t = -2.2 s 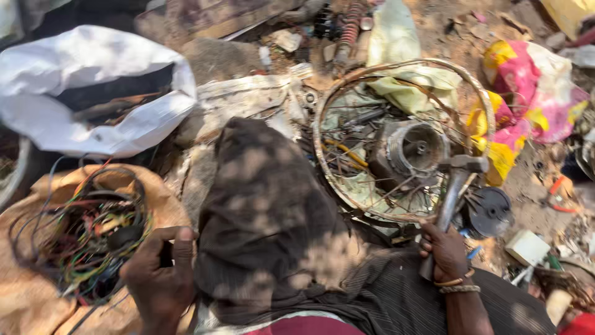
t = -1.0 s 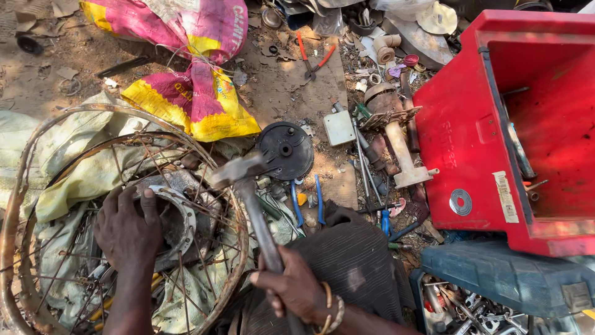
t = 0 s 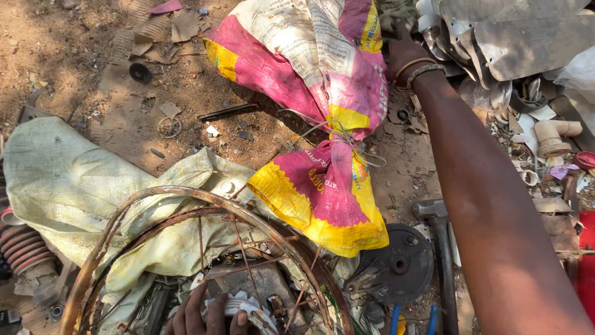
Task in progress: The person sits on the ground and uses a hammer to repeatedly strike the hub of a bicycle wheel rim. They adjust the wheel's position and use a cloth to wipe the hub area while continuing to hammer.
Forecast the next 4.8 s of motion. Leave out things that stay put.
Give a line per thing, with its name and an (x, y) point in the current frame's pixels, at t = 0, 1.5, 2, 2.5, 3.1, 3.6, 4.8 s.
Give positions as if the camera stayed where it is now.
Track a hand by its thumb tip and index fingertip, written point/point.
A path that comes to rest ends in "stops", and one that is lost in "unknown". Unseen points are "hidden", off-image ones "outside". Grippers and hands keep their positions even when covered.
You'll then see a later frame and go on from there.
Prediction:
steel hammer: (443, 256) (443, 256) (443, 256) (443, 256) (443, 256) (421, 239) outside
dirty olive cloth: (398, 14) (194, 310) outside outside outside outside outside
round metal wheel hub: (237, 316) hidden (258, 299) (258, 299) (240, 299) (237, 303) (255, 292)
rusty spoked wheel rim: (205, 288) outside outside outside outside outside outside
left hand: (237, 307)/(219, 296) (186, 295)/(55, 234) outside outside outside/(161, 329) outside/(192, 327) (192, 325)/(193, 314)

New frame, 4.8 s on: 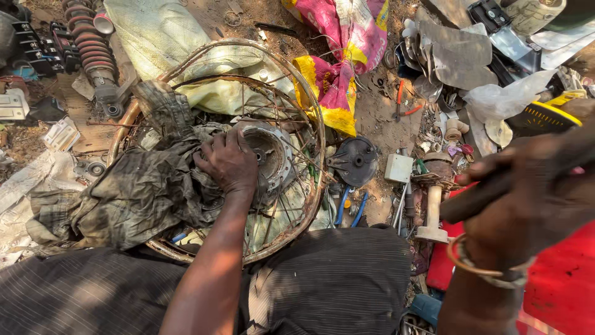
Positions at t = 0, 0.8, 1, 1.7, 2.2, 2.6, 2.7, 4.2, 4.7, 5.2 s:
steel hammer: (521, 177) (550, 152) (476, 105) (366, 181) (550, 197) (433, 182) (525, 161) (560, 204) (445, 174) (311, 236)
dirty olive cloth: (135, 181) (145, 179) (143, 183) (150, 187) (144, 183) (144, 176) (148, 177) (153, 176) (156, 181) (146, 173)
round metal wheel hub: (262, 158) (266, 160) (267, 161) (268, 163) (265, 157) (260, 154) (266, 156) (269, 152) (273, 158) (261, 145)
rusty spoked wheel rim: (221, 154) (226, 155) (225, 156) (228, 158) (224, 151) (221, 148) (228, 150) (230, 148) (227, 155) (228, 140)
left hand: (239, 132)/(234, 131) (247, 152)/(240, 137) (247, 151)/(239, 136) (246, 151)/(240, 137) (245, 146)/(240, 131) (244, 140)/(241, 133) (245, 140)/(240, 133) (248, 135)/(245, 127) (254, 140)/(251, 132) (245, 136)/(244, 126)
right hand: (478, 162)/(492, 151) (529, 113)/(522, 145) (388, 140)/(399, 147) (328, 191)/(337, 192) (499, 168)/(514, 170) (375, 225)/(384, 222) (432, 209)/(445, 208) (488, 179)/(490, 191) (382, 224)/(392, 223) (288, 267)/(297, 266)

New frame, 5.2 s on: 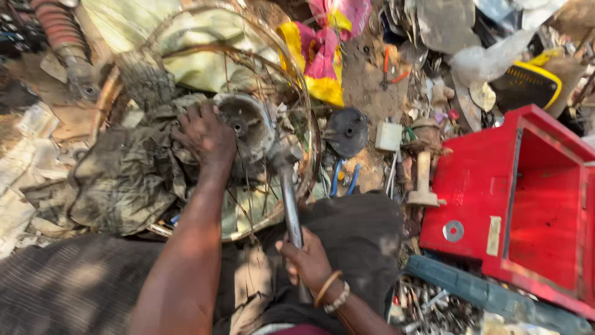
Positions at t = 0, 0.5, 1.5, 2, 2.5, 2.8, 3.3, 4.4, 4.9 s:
steel hammer: (291, 209) (348, 186) (541, 225) (517, 180) (355, 176) (504, 219) (522, 205) (337, 192) (302, 226)
dirty olive cloth: (125, 167) (141, 175) (143, 164) (142, 160) (144, 152) (143, 158) (145, 159) (145, 156) (144, 161)
round metal wheel hub: (242, 128) (265, 143) (259, 142) (256, 139) (258, 135) (258, 135) (264, 140) (259, 136) (265, 139)
rusty spoked wheel rim: (206, 126) (216, 139) (211, 138) (208, 138) (210, 128) (212, 130) (216, 134) (208, 133) (217, 137)
left hand: (225, 120)/(222, 109) (220, 108)/(212, 106) (243, 112)/(237, 109) (240, 111)/(235, 110) (234, 112)/(231, 99) (239, 111)/(233, 108) (237, 118)/(233, 112) (245, 114)/(240, 113) (245, 111)/(239, 109)
right hand: (281, 245)/(289, 243) (320, 230)/(330, 230) (494, 179)/(500, 194) (444, 178)/(453, 186) (337, 229)/(347, 231) (428, 182)/(435, 195) (425, 209)/(432, 219) (320, 240)/(329, 242) (287, 252)/(298, 252)

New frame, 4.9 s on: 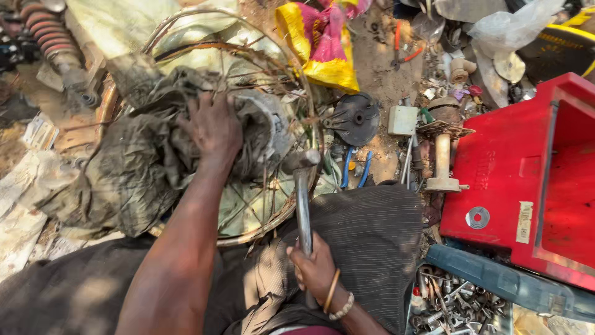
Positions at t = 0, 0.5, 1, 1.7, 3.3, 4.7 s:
steel hammer: (303, 214) (418, 202) (504, 223) (504, 200) (380, 154) (373, 156)
dirty olive cloth: (139, 158) (132, 155) (134, 156) (128, 158) outside outside
round metal wheel hub: (260, 128) (256, 123) (256, 123) (252, 128) outside outside
rusty spoked wheel rim: (212, 128) (195, 124) (198, 125) (193, 127) (214, 139) (214, 139)
left hand: (238, 101)/(232, 99) (233, 100)/(225, 92) (232, 106)/(228, 104) (229, 104)/(221, 103) outside (89, 139)/(57, 134)
right hand: (290, 241)/(300, 240) (333, 216)/(340, 222) (398, 225)/(407, 225) (403, 223)/(413, 222) (362, 154)/(368, 161) (361, 154)/(367, 159)

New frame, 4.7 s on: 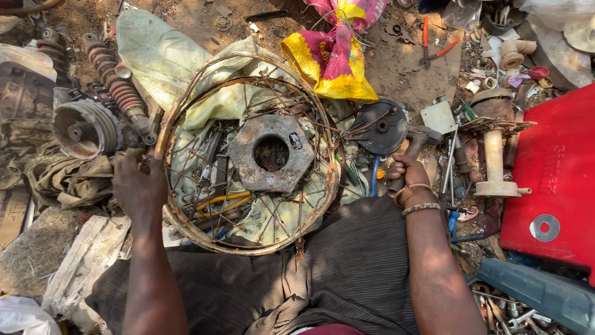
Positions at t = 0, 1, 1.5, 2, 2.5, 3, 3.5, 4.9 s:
steel hammer: (412, 156) (409, 158) (411, 155) (422, 150) (260, 207) (269, 209) (288, 212) (312, 223)
rusty spoked wheel rim: (246, 154) (245, 151) (242, 148) (239, 156) (227, 158) stops
left hand: (156, 161)/(136, 159) (207, 190)/(208, 194) (210, 191)/(191, 184) (197, 199)/(176, 210) (187, 198)/(171, 201) (184, 199)/(172, 200) (184, 199)/(173, 197) (234, 183)/(236, 174)
right hand: (398, 155)/(405, 160) (399, 151)/(397, 156) (405, 151)/(406, 155) (396, 167)/(402, 168) (260, 242)/(278, 240) (268, 238)/(284, 237) (282, 245)/(293, 243) (309, 237)/(312, 249)

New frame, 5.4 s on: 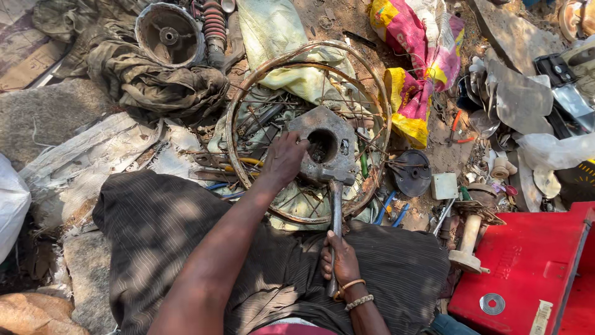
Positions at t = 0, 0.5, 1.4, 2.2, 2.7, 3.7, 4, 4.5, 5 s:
steel hammer: (337, 219) (334, 217) (334, 215) (333, 210) (335, 206) (334, 206) (334, 210) stops
left hand: (295, 149)/(303, 142) (242, 145)/(221, 145) (240, 139)/(221, 125) (288, 159)/(283, 158) (304, 172)/(296, 166) (285, 146)/(286, 149) (299, 171)/(300, 170) (300, 169)/(296, 168) (301, 197)/(295, 203)
right hand: (333, 232)/(328, 245) (329, 228)/(325, 239) (317, 232)/(323, 238) stops

